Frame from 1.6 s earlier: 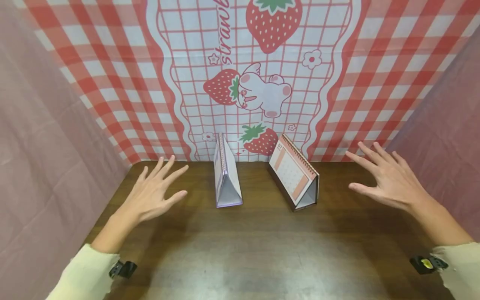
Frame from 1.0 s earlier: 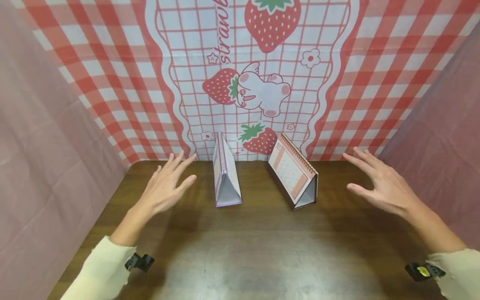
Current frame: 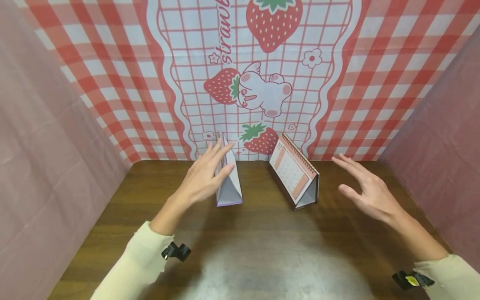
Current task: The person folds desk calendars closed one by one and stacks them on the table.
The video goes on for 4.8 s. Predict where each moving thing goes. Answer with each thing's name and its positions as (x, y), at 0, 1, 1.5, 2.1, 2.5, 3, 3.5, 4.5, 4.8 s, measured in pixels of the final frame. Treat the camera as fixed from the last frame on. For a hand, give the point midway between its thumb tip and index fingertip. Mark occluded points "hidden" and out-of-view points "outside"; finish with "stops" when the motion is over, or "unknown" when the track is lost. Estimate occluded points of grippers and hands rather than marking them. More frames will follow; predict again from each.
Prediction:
left hand: (240, 152) (277, 151) (281, 151) (283, 149) (283, 146) (285, 142) (290, 141) (295, 144) (296, 145)
right hand: (337, 172) (334, 173) (336, 174) (337, 175) (336, 179) (331, 183) (328, 186) stops

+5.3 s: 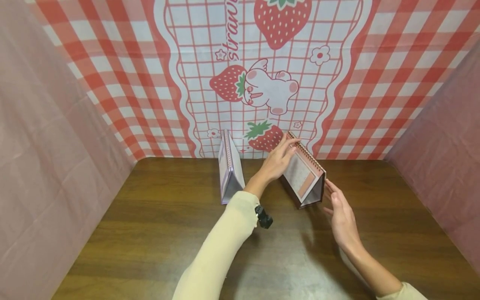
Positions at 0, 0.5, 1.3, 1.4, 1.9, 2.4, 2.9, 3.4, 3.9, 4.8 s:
right hand: (333, 184) (334, 185) (337, 181) (338, 180) (340, 174) (342, 170) (336, 170) (329, 173) (321, 178) (319, 183)

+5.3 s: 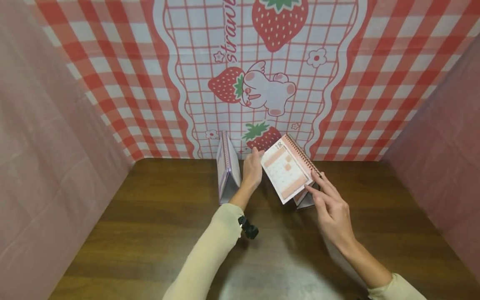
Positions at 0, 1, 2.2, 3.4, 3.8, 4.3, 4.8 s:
left hand: (265, 149) (284, 145) (306, 151) stops
right hand: (314, 189) (332, 182) (328, 188) (329, 185) (331, 185) (333, 183) (333, 180)

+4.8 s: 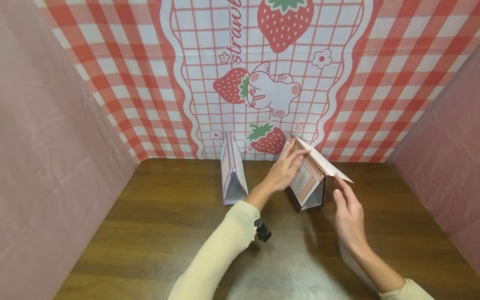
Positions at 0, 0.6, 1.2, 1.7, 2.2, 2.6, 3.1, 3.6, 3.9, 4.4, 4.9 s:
left hand: (310, 153) (309, 155) (309, 154) (307, 150) (297, 137) (277, 131) (273, 136) (267, 147) (266, 154) (269, 158) (273, 160)
right hand: (338, 181) (340, 175) (336, 171) (332, 171) (328, 173) (321, 178) (322, 179) (320, 180) stops

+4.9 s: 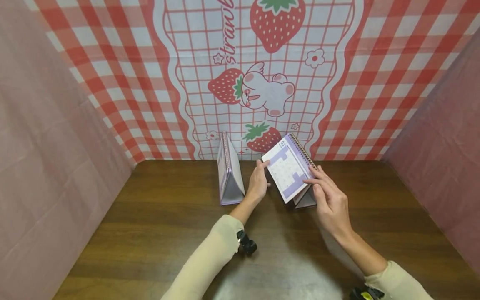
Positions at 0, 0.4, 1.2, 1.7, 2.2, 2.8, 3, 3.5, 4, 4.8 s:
left hand: (269, 159) (272, 160) (296, 155) (308, 159) stops
right hand: (314, 182) (314, 181) (330, 181) (327, 188) (326, 188) (326, 187) (326, 187) (328, 186) (330, 182) (333, 178)

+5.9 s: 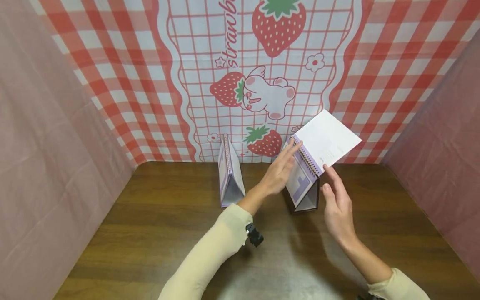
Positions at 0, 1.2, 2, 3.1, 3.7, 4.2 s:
spiral desk calendar with dark stand: (304, 171) (296, 170) (294, 172) (295, 174) stops
left hand: (302, 149) (276, 139) (270, 162) (279, 170) (286, 171) (291, 164)
right hand: (328, 175) (317, 181) (313, 183) (313, 189) (316, 189) (325, 185)

